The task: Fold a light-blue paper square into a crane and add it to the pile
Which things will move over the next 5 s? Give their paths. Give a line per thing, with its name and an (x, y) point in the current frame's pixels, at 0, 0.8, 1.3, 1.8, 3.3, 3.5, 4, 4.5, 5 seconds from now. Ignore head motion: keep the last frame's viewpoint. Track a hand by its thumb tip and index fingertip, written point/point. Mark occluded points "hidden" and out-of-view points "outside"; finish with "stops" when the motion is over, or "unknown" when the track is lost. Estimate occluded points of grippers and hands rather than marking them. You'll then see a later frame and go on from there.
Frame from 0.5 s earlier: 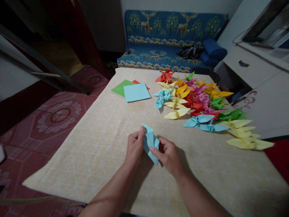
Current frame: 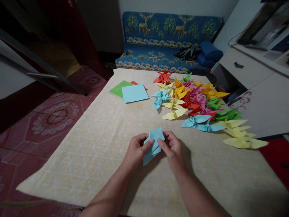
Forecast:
light-blue partly folded origami paper: (154, 145) (157, 136) (155, 138) (152, 136) (156, 147) (155, 142) (153, 140) (154, 141) (155, 143)
left hand: (156, 139)/(155, 141) (155, 140)/(148, 131) (154, 141)/(150, 135) (151, 137)/(147, 137) (158, 144)/(154, 148) (155, 141)/(151, 144) (148, 133)/(149, 139) (156, 144)/(152, 138) (158, 143)/(155, 142)
right hand: (157, 139)/(160, 139) (163, 138)/(164, 135) (161, 139)/(163, 138) (164, 138)/(170, 129) (166, 135)/(162, 138) (166, 134)/(163, 134) (163, 137)/(162, 134) (158, 140)/(161, 133) (156, 141)/(159, 140)

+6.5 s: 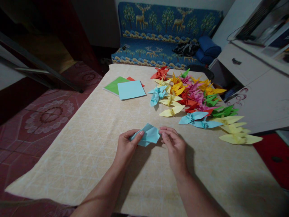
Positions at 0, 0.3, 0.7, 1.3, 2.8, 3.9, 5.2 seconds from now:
light-blue partly folded origami paper: (147, 135) (149, 138) (149, 137) (149, 137) (151, 143) (147, 138) (150, 136)
left hand: (145, 132)/(145, 134) (148, 134)/(147, 136) (147, 133)/(146, 135) (147, 133)/(146, 135) (148, 137)/(147, 141) (145, 134)/(143, 137) (145, 139)/(151, 140)
right hand: (163, 133)/(159, 134) (164, 133)/(161, 136) (163, 136)/(162, 135) (164, 134)/(162, 133) (164, 140)/(163, 140) (162, 139)/(161, 138) (160, 136)/(162, 135)

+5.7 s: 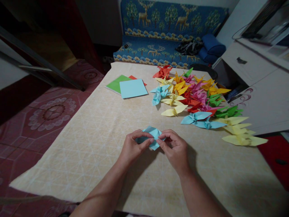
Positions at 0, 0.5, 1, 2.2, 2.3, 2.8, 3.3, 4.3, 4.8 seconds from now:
light-blue partly folded origami paper: (152, 137) (153, 140) (154, 142) (154, 138) (157, 136) (154, 140) (151, 141) (153, 141) (158, 142)
left hand: (154, 139)/(153, 139) (153, 142)/(153, 141) (153, 141)/(154, 140) (147, 131)/(144, 123) (146, 130)/(142, 119) (151, 135)/(153, 132) (148, 139)/(150, 134) (148, 140)/(153, 137) (151, 135)/(158, 135)
right hand: (159, 139)/(160, 140) (160, 141)/(161, 134) (160, 144)/(157, 132) (163, 145)/(157, 144) (165, 142)/(159, 141) (158, 146)/(153, 141) (159, 146)/(153, 141) (158, 140)/(157, 139) (159, 136)/(159, 134)

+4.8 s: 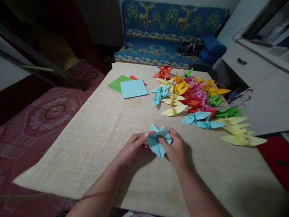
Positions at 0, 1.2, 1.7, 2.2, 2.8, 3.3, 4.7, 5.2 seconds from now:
light-blue partly folded origami paper: (158, 141) (159, 142) (159, 143) (158, 144) (158, 146) (159, 148) stops
left hand: (151, 133)/(158, 135) (158, 137)/(161, 139) (158, 139)/(160, 136) (158, 141)/(159, 136) (158, 141)/(160, 141) (159, 143)/(154, 152) stops
right hand: (159, 135)/(159, 133) (158, 136)/(158, 135) (158, 135)/(159, 136) (159, 135)/(159, 137) (161, 133)/(160, 134) (161, 131)/(161, 136) (154, 137)/(158, 140) (159, 133)/(162, 143)

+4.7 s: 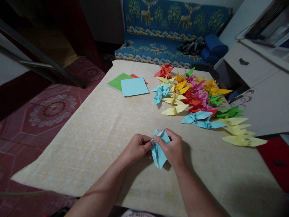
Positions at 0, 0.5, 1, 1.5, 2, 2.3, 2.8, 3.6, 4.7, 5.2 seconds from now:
light-blue partly folded origami paper: (160, 148) (160, 149) (155, 137) (151, 138) (149, 136) (149, 137) (149, 138) (146, 138) (146, 140) (147, 141)
left hand: (159, 141)/(155, 152) (158, 143)/(154, 153) (155, 134)/(155, 140) (153, 138)/(153, 133) (150, 136)/(153, 132) (150, 140)/(153, 133) (151, 136)/(152, 133) (154, 135)/(151, 136) (155, 137)/(150, 136) (153, 135)/(148, 141)
right hand: (155, 136)/(159, 139) (160, 132)/(162, 142) (174, 129)/(165, 128) (158, 137)/(157, 132) (158, 138)/(157, 140) (160, 139)/(159, 135) (162, 134)/(156, 133) (154, 136)/(153, 132) (154, 136)/(152, 134) (152, 134)/(154, 136)

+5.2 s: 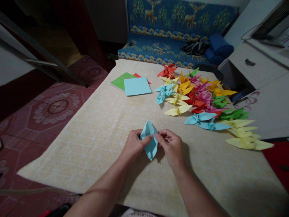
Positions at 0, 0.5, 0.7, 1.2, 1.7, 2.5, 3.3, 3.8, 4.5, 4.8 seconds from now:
light-blue partly folded origami paper: (149, 140) (149, 141) (149, 142) (152, 143) (154, 141) (155, 144) (152, 150) (153, 151) (151, 141) (150, 146)
left hand: (155, 136)/(151, 141) (159, 137)/(152, 142) (159, 138)/(152, 143) (160, 140)/(152, 145) (150, 128)/(150, 143) (158, 135)/(155, 146) (160, 139)/(156, 149) (160, 139)/(156, 150) (154, 133)/(149, 143) (154, 131)/(150, 138)
right hand: (155, 134)/(157, 136) (157, 133)/(157, 138) (157, 133)/(156, 139) (159, 131)/(158, 137) (161, 131)/(160, 136) (160, 132)/(159, 137) (162, 133)/(160, 141) (161, 134)/(160, 141) (153, 136)/(160, 131) (157, 137)/(157, 137)

